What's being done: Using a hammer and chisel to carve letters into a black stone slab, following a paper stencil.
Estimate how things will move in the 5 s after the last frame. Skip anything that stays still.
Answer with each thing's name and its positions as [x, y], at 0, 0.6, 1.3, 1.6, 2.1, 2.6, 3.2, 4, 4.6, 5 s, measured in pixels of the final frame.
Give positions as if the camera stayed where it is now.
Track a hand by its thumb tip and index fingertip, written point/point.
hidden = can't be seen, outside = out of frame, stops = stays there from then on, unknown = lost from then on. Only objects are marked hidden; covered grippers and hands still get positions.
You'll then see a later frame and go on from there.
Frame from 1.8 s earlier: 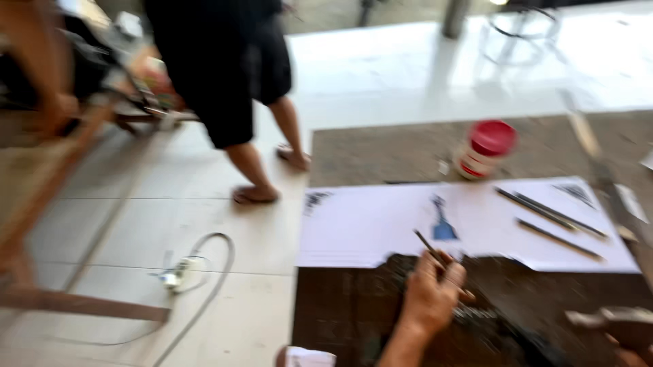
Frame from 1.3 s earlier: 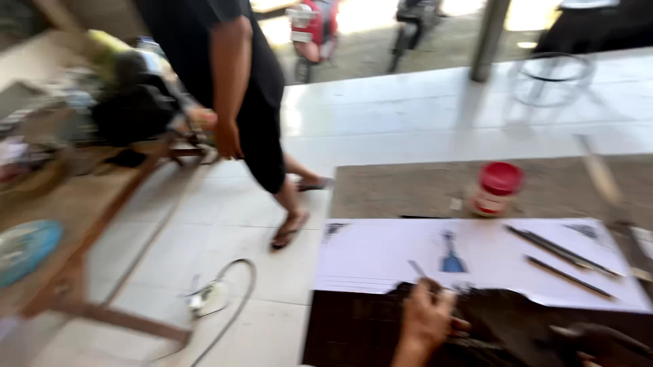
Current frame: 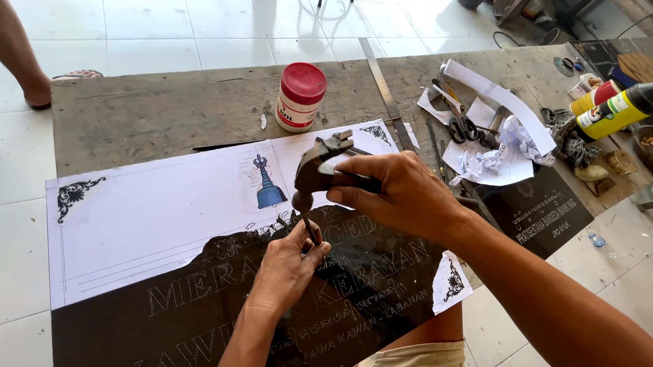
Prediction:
claw hammer: [342, 176] [332, 181] [373, 174] [399, 169] [425, 194] [435, 233] [429, 245] [465, 259] [407, 247] [365, 200]
thin metal chisel: [310, 231] [318, 231] [331, 225] [345, 221] [363, 221] [334, 227] [296, 235] [229, 224] [305, 239] [307, 241]
left hand: [328, 245]/[320, 246] [330, 247]/[321, 249] [336, 249]/[329, 245] [339, 250]/[339, 245] [346, 251]/[350, 247] [280, 261]/[293, 247] [320, 246]/[308, 240] [264, 226]/[250, 226] [325, 249]/[314, 247] [326, 244]/[314, 245]
right hand: [331, 194]/[330, 188] [322, 195]/[322, 186] [361, 192]/[361, 185] [390, 176]/[392, 174] [419, 200]/[421, 198] [425, 247]/[419, 242] [418, 258]/[409, 239] [455, 271]/[451, 270] [403, 272]/[401, 262] [362, 217]/[361, 209]

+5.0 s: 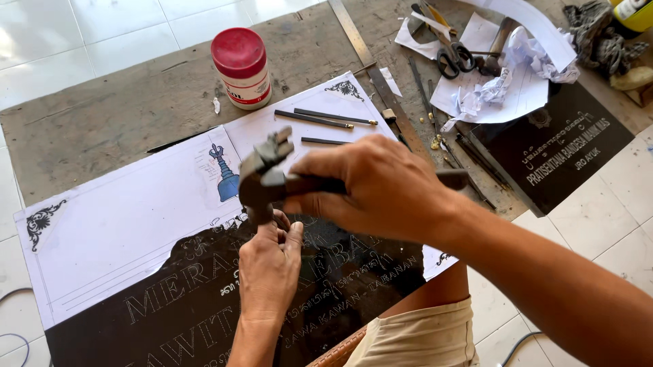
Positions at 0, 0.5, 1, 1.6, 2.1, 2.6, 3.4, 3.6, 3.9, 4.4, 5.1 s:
claw hammer: [298, 185] [288, 145] [294, 148] [311, 126] [339, 134] [346, 140] [267, 169] [252, 173] [252, 160] [282, 133] [335, 132]
thin metal chisel: [280, 226] [276, 217] [283, 210] [293, 199] [308, 194] [312, 195] [278, 221] [276, 222] [281, 217] [289, 206] [310, 202]
left hand: [299, 226]/[289, 228] [296, 224]/[282, 224] [302, 221]/[291, 223] [307, 221]/[293, 222] [315, 224]/[296, 220] [315, 224]/[305, 216] [301, 229]/[288, 230] [300, 230]/[287, 232] [303, 229]/[292, 228] [306, 225]/[297, 225] [314, 227]/[311, 222]
right hand: [294, 206]/[297, 195] [280, 164]/[294, 155] [287, 166]/[293, 157] [297, 143]/[327, 150] [328, 150]/[340, 160] [334, 156]/[350, 164] [262, 189]/[285, 191] [246, 191]/[262, 187] [247, 178]/[271, 179] [271, 149]/[298, 156] [324, 151]/[328, 148]

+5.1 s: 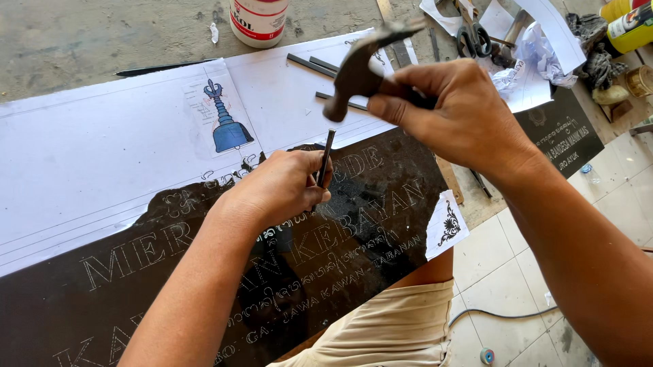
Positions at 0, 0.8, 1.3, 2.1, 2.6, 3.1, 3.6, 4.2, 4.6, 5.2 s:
claw hammer: [386, 88] [423, 153] [441, 150] [417, 103] [349, 99] [310, 113] [284, 153] [278, 160] [269, 184] [289, 208]
thin metal chisel: [323, 168] [205, 195] [334, 176] [337, 167] [307, 167] [297, 177] [287, 193] [286, 195] [288, 206] [265, 224]
left hand: [325, 197]/[322, 190] [238, 205]/[248, 189] [330, 199]/[329, 184] [330, 196]/[328, 193] [321, 193]/[309, 192] [316, 194]/[304, 195] [313, 199]/[302, 209] [314, 203]/[303, 208] [308, 207]/[300, 203] [288, 217]/[277, 200]
right hand: [370, 109]/[371, 106] [407, 179]/[399, 162] [420, 163]/[418, 151] [404, 120]/[403, 109] [339, 122]/[338, 114] [303, 132]/[312, 118] [278, 172]/[293, 148] [278, 182]/[285, 150] [277, 199]/[298, 177] [291, 224]/[296, 198]

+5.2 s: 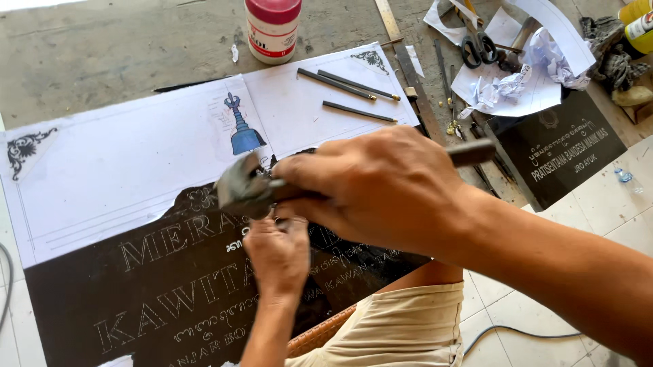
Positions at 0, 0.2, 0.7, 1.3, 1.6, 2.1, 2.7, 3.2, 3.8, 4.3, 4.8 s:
claw hammer: [284, 190] [348, 152] [417, 112] [360, 101] [330, 97] [284, 104] [256, 142] [277, 129] [302, 126] [278, 146] [260, 180]
thin metal chisel: [273, 217] [285, 177] [326, 164] [313, 166] [298, 170] [289, 182] [286, 191] [266, 190] [293, 185] [291, 189] [289, 205]
left hand: [295, 211]/[285, 196] [312, 189]/[301, 174] [329, 189]/[314, 184] [323, 187]/[312, 186] [315, 188]/[305, 193] [310, 189]/[301, 192] [307, 195]/[300, 198] [293, 185]/[284, 195] [317, 199]/[303, 200] [317, 200]/[305, 204] [313, 207]/[302, 212]
right hand: [285, 203]/[290, 181] [338, 173]/[338, 152] [399, 131]/[395, 115] [354, 117]/[354, 109] [326, 110]/[326, 100] [280, 125]/[290, 106] [262, 161]/[298, 145] [274, 143]/[293, 141] [295, 144]/[297, 123] [272, 163]/[287, 146] [262, 196]/[285, 174]

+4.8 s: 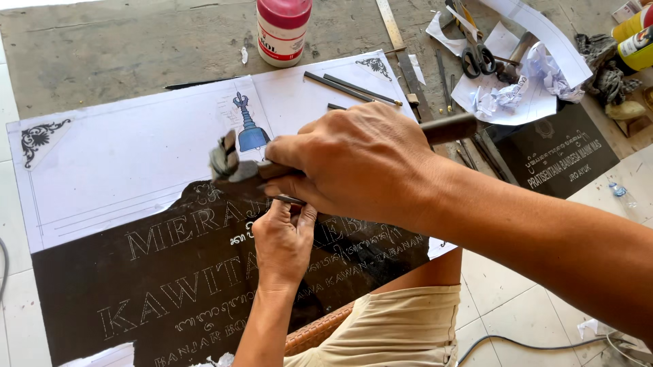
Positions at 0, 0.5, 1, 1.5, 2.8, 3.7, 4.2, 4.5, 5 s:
claw hammer: [267, 170] [281, 174] [313, 140] [307, 132] [327, 92] [367, 92] [385, 93] [377, 101] [324, 110]
thin metal chisel: [291, 201] [286, 196] [281, 190] [291, 187] [302, 164] [321, 156] [331, 157] [303, 168] [301, 176]
left hand: [314, 203]/[303, 208] [277, 206]/[269, 192] [302, 192]/[295, 193] [310, 184]/[295, 194] [321, 178]/[309, 178] [332, 181]/[318, 174] [338, 185]/[320, 178] [327, 185]/[311, 171] [323, 188]/[310, 187]
right hand: [269, 185]/[291, 166] [291, 185]/[295, 167] [309, 156]/[303, 133] [306, 150]/[306, 127] [320, 107]/[325, 102] [354, 107]/[379, 117] [366, 109]/[394, 121] [364, 119]/[366, 117] [313, 128]/[331, 130]

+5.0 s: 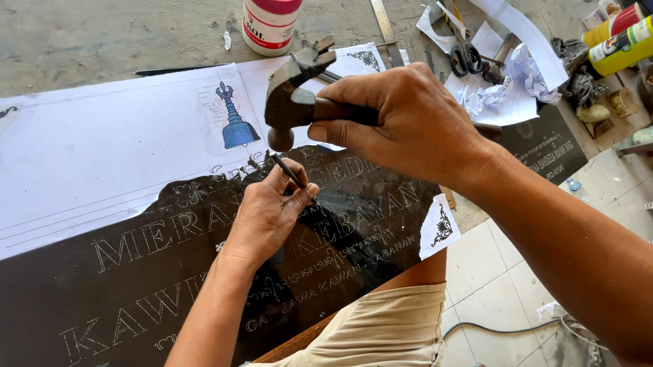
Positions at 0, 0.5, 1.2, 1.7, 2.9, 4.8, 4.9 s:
claw hammer: [326, 110] [317, 97] [377, 86] [374, 110] [265, 202] [342, 144] [349, 144]
thin metal chisel: [293, 177] [303, 174] [326, 160] [330, 242] hidden [362, 251] [280, 202]
left hand: [315, 189]/[302, 189] [320, 191]/[308, 190] [330, 190]/[328, 185] [324, 239]/[336, 241] [299, 216]/[294, 231] [350, 253]/[362, 250] [284, 207]/[301, 190]
right hand: [315, 129]/[333, 132] [307, 115]/[321, 109] [359, 103]/[364, 100] [360, 129]/[356, 114] [287, 186]/[318, 197] [335, 151]/[333, 158] [341, 150]/[349, 162]

